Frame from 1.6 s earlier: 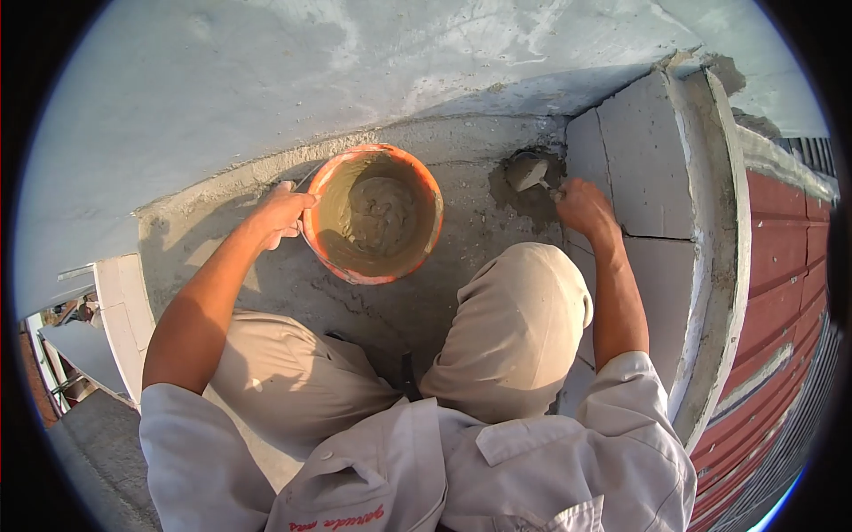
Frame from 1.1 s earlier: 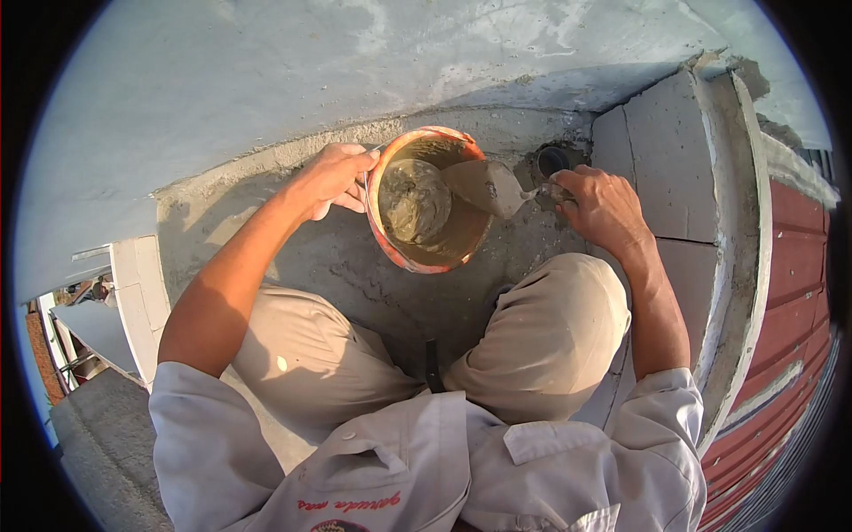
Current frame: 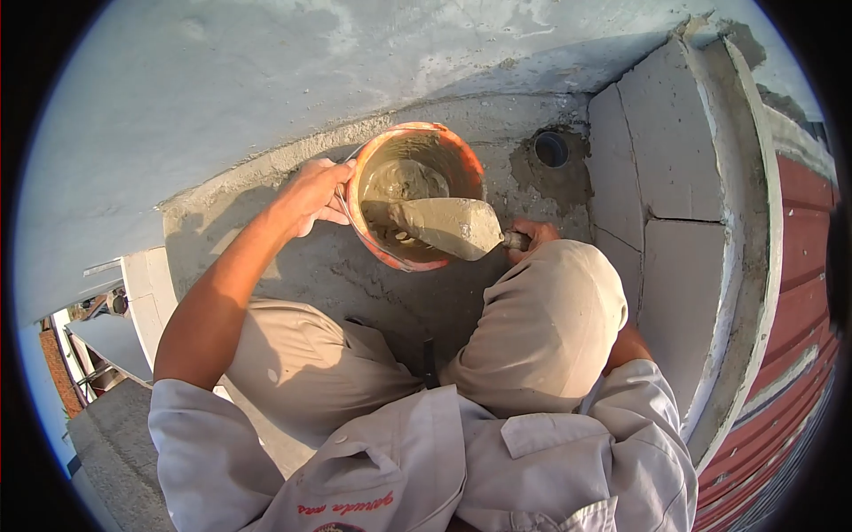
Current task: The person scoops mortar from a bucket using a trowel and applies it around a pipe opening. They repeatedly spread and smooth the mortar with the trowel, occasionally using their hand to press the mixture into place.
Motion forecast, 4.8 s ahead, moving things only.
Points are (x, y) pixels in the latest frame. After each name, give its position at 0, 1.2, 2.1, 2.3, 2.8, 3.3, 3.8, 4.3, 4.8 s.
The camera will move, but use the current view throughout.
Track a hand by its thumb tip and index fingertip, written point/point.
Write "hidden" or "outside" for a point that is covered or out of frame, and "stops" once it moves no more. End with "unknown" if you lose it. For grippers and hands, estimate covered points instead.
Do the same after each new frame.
orange mortar bucket: (414, 197) (389, 197) stops
wooden-handled metal trowel: (473, 230) (556, 174) (541, 163) (542, 164) (542, 167) (542, 174) (540, 180) (556, 165) (553, 165)
left hand: (354, 164)/(354, 181) (327, 180)/(303, 176) stops
right hand: (512, 253)/(509, 237) (558, 216)/(563, 213) (547, 201)/(557, 191) (549, 202)/(557, 192) (552, 209)/(557, 198) (556, 217)/(561, 201) (563, 223)/(566, 206) (566, 204)/(571, 193) (569, 205)/(570, 196)

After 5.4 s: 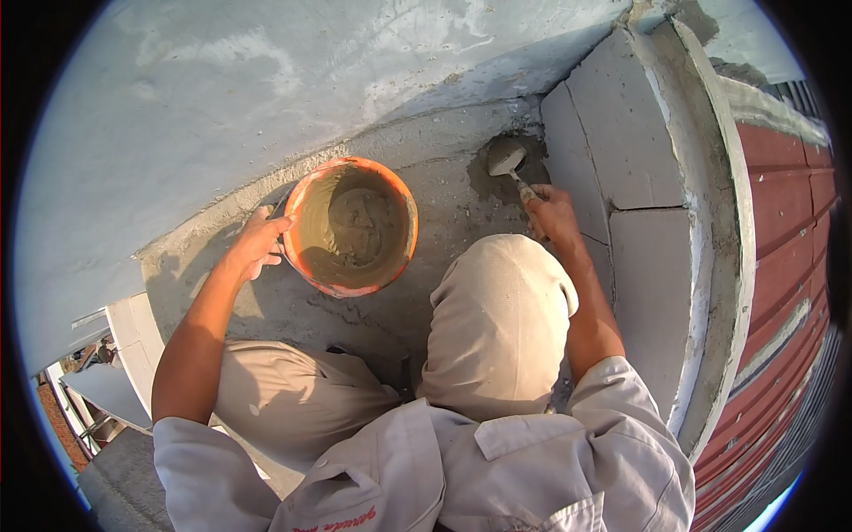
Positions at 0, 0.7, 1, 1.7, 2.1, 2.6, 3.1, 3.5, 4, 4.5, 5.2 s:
wooden-handled metal trowel: (510, 168) (515, 178) (510, 186) (528, 220) (529, 222) (515, 222) (503, 211) (501, 214) (500, 215) (489, 206) (490, 201)
right hand: (529, 199)/(530, 191) (543, 211)/(546, 190) (542, 217)/(540, 194) (554, 263)/(546, 245) (547, 267)/(545, 247) (533, 270)/(535, 250) (511, 253)/(525, 237) (505, 252)/(517, 238) (500, 248)/(510, 235) (491, 243)/(499, 230) (492, 246)/(494, 231)

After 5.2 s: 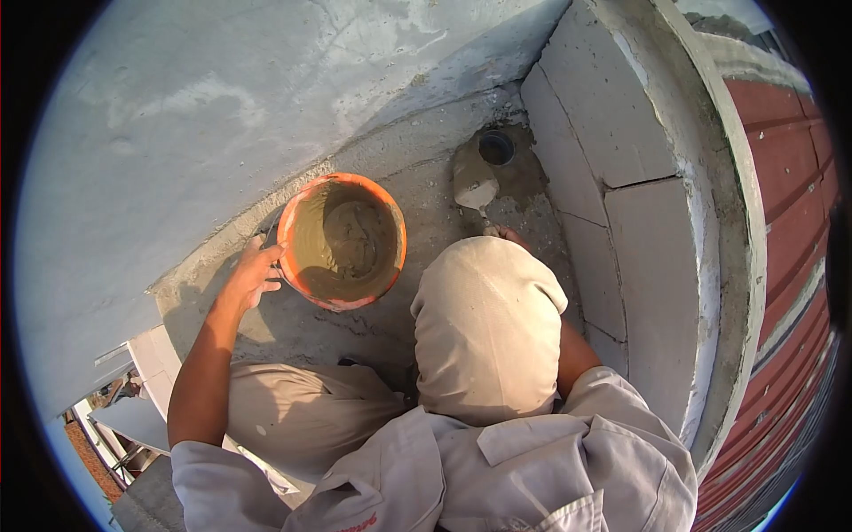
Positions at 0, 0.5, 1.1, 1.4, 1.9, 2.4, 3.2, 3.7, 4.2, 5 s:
orange mortar bucket: (341, 241) (341, 241) (342, 241) (341, 241) (340, 241) (343, 241) (372, 238) (372, 240) (371, 239) (359, 238)
wooden-handled metal trowel: (478, 197) (507, 168) (493, 152) (474, 155) (487, 167) (439, 195) (406, 190) (425, 224) (421, 260) (455, 233)
left hand: (283, 245)/(263, 240) (282, 246)/(262, 240) (281, 245)/(263, 239) (280, 248)/(263, 241) (281, 247)/(260, 241) (274, 241)/(264, 241) (324, 207)/(333, 223) (324, 210)/(333, 226) (318, 212)/(331, 226) (291, 227)/(297, 238)
right hand: (485, 243)/(488, 227) (510, 218)/(512, 204) (487, 172)/(490, 168) (465, 170)/(476, 162) (495, 216)/(501, 200) (477, 239)/(479, 209) (459, 178)/(458, 170) (464, 193)/(464, 189) (471, 263)/(465, 240) (485, 256)/(488, 253)

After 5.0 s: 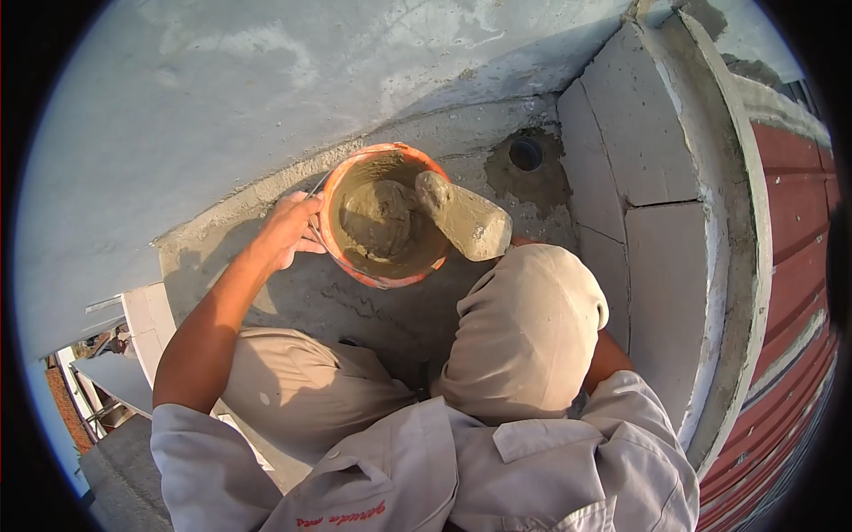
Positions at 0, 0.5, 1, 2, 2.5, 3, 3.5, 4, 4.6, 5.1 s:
orange mortar bucket: (387, 215) (382, 216) (376, 217) (368, 218) stops
wooden-handled metal trowel: (479, 227) (479, 228) (518, 203) (536, 161) (516, 141) (509, 128) (518, 129) (533, 157) (527, 159) (518, 157)
left hand: (322, 193)/(325, 206) (321, 193)/(323, 208) (312, 200)/(311, 208) (305, 209)/(303, 213) (301, 215)/(286, 210) (294, 212)/(293, 216) (298, 210)/(296, 214) stops
right hand: (505, 254)/(508, 252) (513, 252)/(518, 252) (522, 248)/(528, 249) (518, 194)/(518, 196) (501, 148)/(500, 155) (498, 123)/(502, 135) (505, 138)/(507, 145) (524, 177)/(526, 178) (525, 194)/(524, 190) (515, 190)/(513, 189)

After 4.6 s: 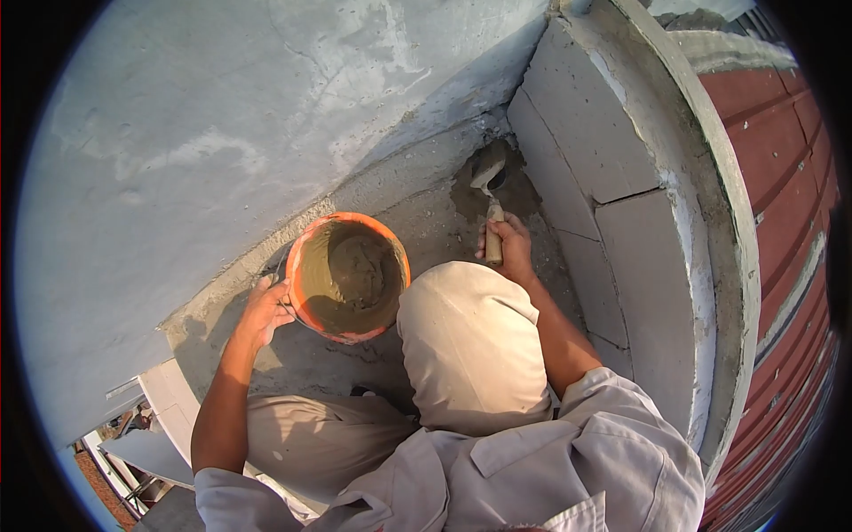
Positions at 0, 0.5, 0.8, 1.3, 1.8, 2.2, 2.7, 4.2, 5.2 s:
orange mortar bucket: (347, 277) (347, 277) (347, 276) (348, 277) (344, 279) (322, 288) (348, 281) (349, 276) (320, 293)
wooden-handled metal trowel: (485, 185) (476, 185) (465, 188) (448, 216) (477, 205) (547, 171) (403, 262) (445, 254) (492, 197)
left hand: (286, 280)/(281, 281) (286, 281)/(284, 282) (287, 283)/(273, 279) (288, 281)/(273, 279) (276, 283)/(280, 287) (254, 282)/(262, 290) (292, 258)/(300, 268) (283, 266)/(292, 275) (262, 297)/(259, 297)
right hand: (490, 221)/(489, 215) (480, 218)/(479, 216) (468, 217)/(467, 214) (472, 264)/(474, 244) (501, 245)/(508, 230) (558, 220)/(567, 207) (441, 241)/(441, 230) (473, 279)/(475, 264) (493, 236)/(497, 240)

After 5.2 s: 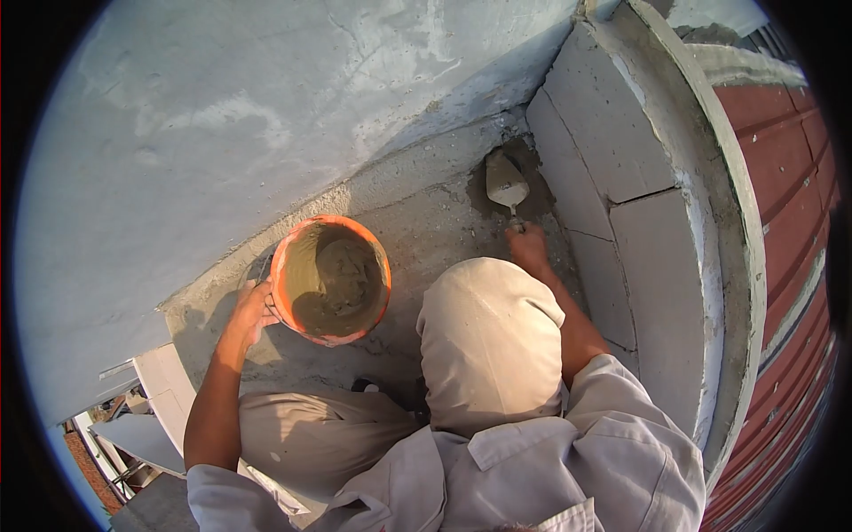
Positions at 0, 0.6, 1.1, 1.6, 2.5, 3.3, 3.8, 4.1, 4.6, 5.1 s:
wooden-handled metal trowel: (509, 193) (495, 165) (478, 164) (502, 186) (484, 207) (511, 188) (503, 208) (495, 235) (513, 200) (522, 231)
right hand: (507, 232)/(511, 236) (492, 176)/(490, 182) (470, 171)/(474, 177) (505, 210)/(506, 210) (489, 244)/(495, 232) (540, 211)/(535, 206) (519, 243)/(523, 222) (503, 283)/(510, 261) (532, 223)/(531, 205) (543, 271)/(542, 245)

